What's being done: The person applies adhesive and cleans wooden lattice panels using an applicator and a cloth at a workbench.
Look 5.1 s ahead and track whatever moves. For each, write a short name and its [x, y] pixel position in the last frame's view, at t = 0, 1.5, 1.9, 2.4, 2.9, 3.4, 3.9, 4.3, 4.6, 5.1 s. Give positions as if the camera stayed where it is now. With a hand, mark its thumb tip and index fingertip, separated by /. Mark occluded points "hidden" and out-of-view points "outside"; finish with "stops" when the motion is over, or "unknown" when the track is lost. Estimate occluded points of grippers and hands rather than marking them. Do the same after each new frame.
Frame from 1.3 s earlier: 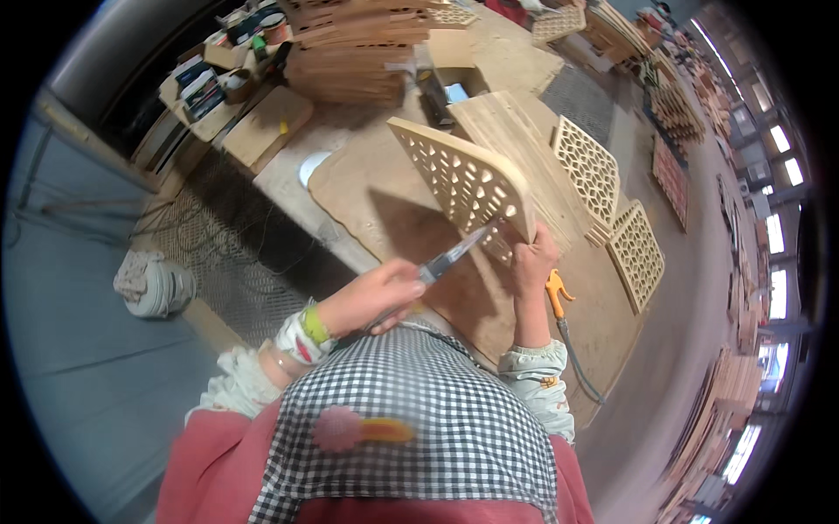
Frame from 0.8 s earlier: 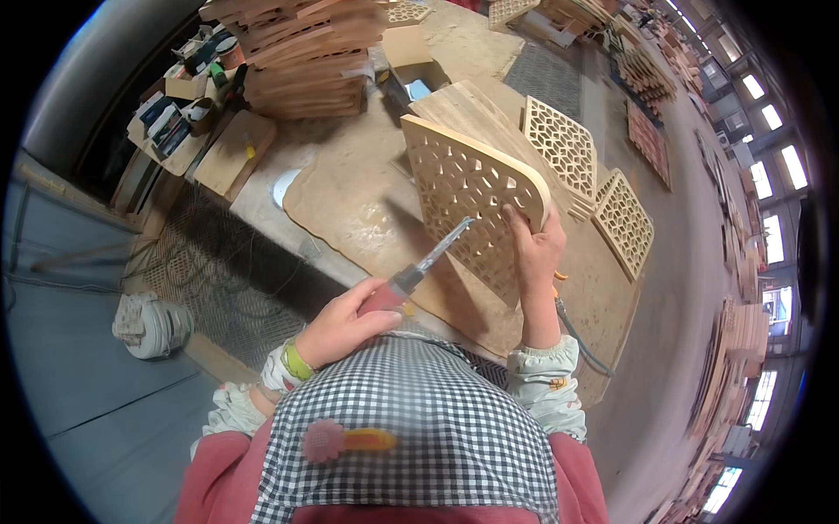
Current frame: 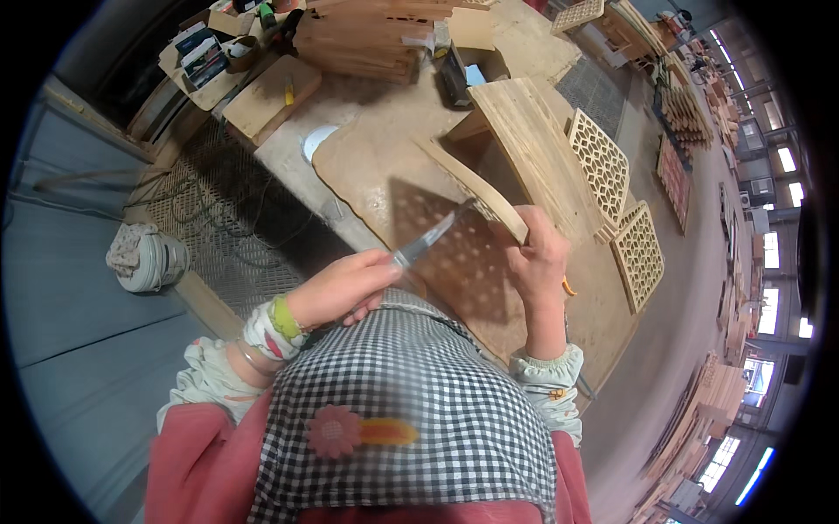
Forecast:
wooden lattice panel: [475, 194] [636, 115] [590, 125] [595, 137] [590, 136] [587, 138] [581, 134] [576, 137] [560, 130] [557, 135]
red-handled pneumatic sanding tool: [408, 255] [374, 266] [378, 261] [396, 236] [495, 206] [543, 189] [543, 193] [458, 230] [484, 238] [533, 195]
left hand: [396, 268]/[398, 280] [360, 277]/[362, 283] [364, 269]/[364, 280] [378, 259]/[383, 255] [473, 234]/[477, 226] [536, 205]/[522, 206] [535, 207]/[519, 213] [450, 253]/[449, 251] [474, 269]/[472, 251] [520, 210]/[516, 218]
right hand: [499, 228]/[511, 214] [677, 147]/[702, 170] [620, 123]/[639, 137] [642, 160]/[635, 182] [638, 156]/[633, 184] [627, 165]/[629, 192] [622, 172]/[632, 201] [640, 184]/[651, 194] [621, 181]/[649, 203] [616, 184]/[648, 212]

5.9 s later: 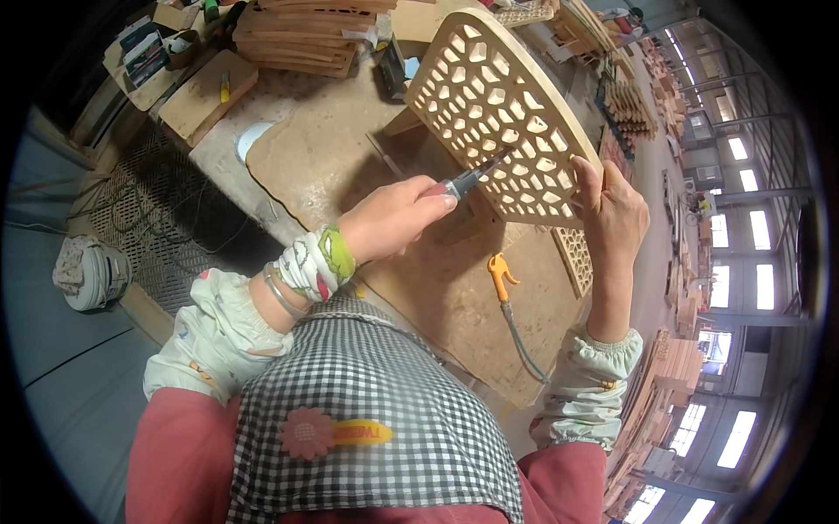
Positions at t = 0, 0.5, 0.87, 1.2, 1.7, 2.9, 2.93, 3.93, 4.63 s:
red-handled pneumatic sanding tool: [460, 185] [467, 191] [440, 191] [418, 168] [447, 171] [397, 190] [390, 194] [445, 178] [426, 187]
left hand: [449, 201]/[443, 211] [456, 205]/[446, 222] [426, 208]/[414, 206] [410, 189]/[392, 187] [442, 190]/[420, 181] [396, 199]/[389, 218] [385, 204]/[378, 223] [439, 197]/[419, 189] [420, 205]/[408, 205]

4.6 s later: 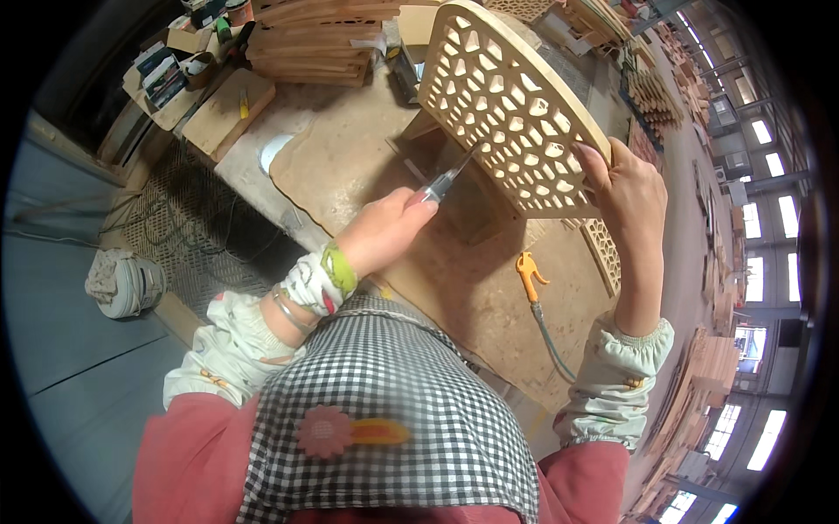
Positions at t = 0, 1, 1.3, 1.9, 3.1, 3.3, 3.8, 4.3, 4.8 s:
wooden lattice panel: [511, 118] [537, 132] [496, 163] [513, 163] stops
red-handled pneumatic sanding tool: [438, 187] [412, 181] [395, 151] [479, 176] [450, 184] [455, 211] [419, 287] [436, 231] [458, 213]
left hand: [431, 205]/[423, 207] [411, 237]/[394, 174] [372, 199]/[417, 166] [440, 174]/[482, 212] [424, 192]/[433, 205] [427, 211]/[442, 234] [390, 313]/[417, 272] [401, 270]/[430, 220] [433, 249]/[447, 197]
right hand: [576, 146]/[600, 167] [613, 136]/[606, 162] [559, 205]/[555, 222] [556, 171]/[543, 160] [538, 193]/[546, 184] [517, 198]/[517, 178] [463, 285]/[465, 290] [508, 201]/[510, 191] [510, 210]/[514, 195]

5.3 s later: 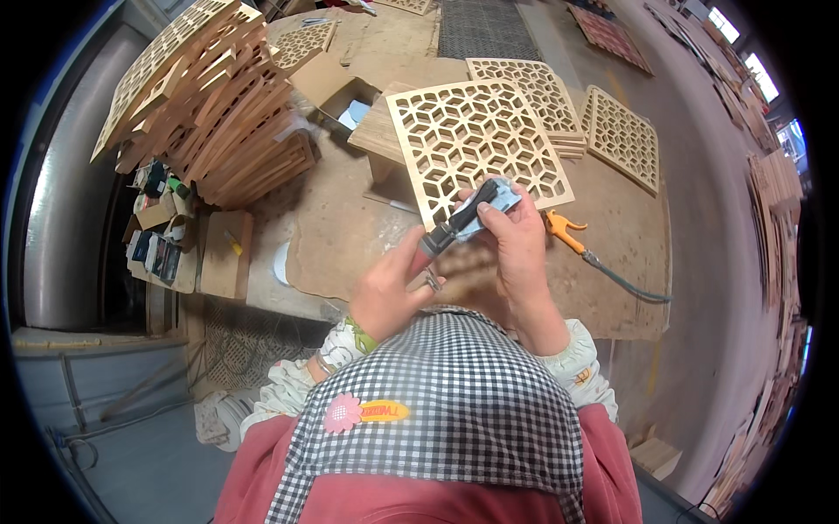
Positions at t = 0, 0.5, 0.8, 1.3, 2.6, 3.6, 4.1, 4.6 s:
red-handled pneumatic sanding tool: [439, 238] [438, 238] [438, 250] [451, 262] [463, 242] [444, 247] [444, 257] [450, 252]
left hand: [437, 282]/[420, 227] [432, 274]/[421, 225] [448, 298]/[433, 227] [453, 323]/[452, 244] [459, 304]/[451, 229] [419, 265]/[453, 261] [415, 276]/[453, 268] [426, 273]/[448, 242]
right hand: [484, 201]/[486, 183] [480, 200]/[479, 185] [489, 234]/[486, 187] [494, 237]/[510, 196] [497, 195]/[514, 179] [483, 212]/[478, 182] [482, 236]/[472, 188] [488, 231]/[488, 191]

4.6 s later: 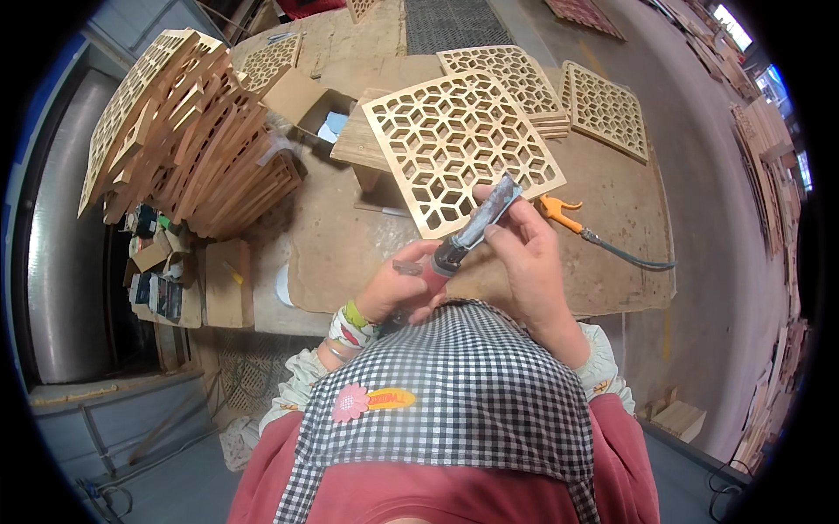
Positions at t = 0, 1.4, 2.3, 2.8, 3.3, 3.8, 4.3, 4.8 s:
red-handled pneumatic sanding tool: [448, 257] [454, 254] [444, 228] [405, 237] [362, 235] [339, 225] [336, 220] [334, 220]
small white glue bottle: hidden hidden hidden [175, 269] [175, 269] [201, 257] [236, 243] [282, 226]
left hand: [427, 282]/[445, 245] [444, 278]/[452, 248] [421, 232]/[460, 254] [357, 253]/[367, 242] [187, 278]/[189, 280] [183, 265]/[181, 275] [166, 271]/[161, 269] [284, 223]/[285, 214]
right hand: [483, 232]/[477, 191] [504, 208]/[498, 201] [471, 171]/[454, 159] [418, 180]/[415, 171] [362, 186]/[365, 182] [346, 191]/[346, 187] [341, 188]/[338, 187] [331, 185]/[330, 183]

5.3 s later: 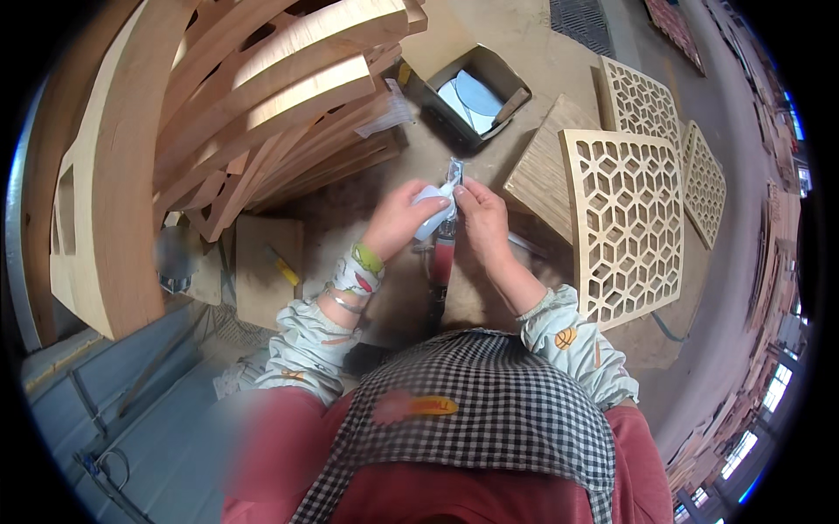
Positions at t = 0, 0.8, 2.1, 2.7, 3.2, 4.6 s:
red-handled pneumatic sanding tool: [446, 233] [445, 232] [465, 236] [455, 282] [554, 362] [612, 419]
small white glue bottle: [431, 210] [433, 204] [215, 246] hidden hidden hidden
left hand: [442, 201]/[441, 198] [448, 194]/[438, 198] [214, 243]/[202, 242] [429, 285]/[452, 265] [532, 372]/[532, 357] [594, 445]/[593, 407]
right hand: [456, 188]/[447, 179] [455, 186]/[445, 180] [477, 188]/[471, 184] [470, 241]/[463, 229] [630, 338]/[615, 322] [670, 381]/[654, 380]

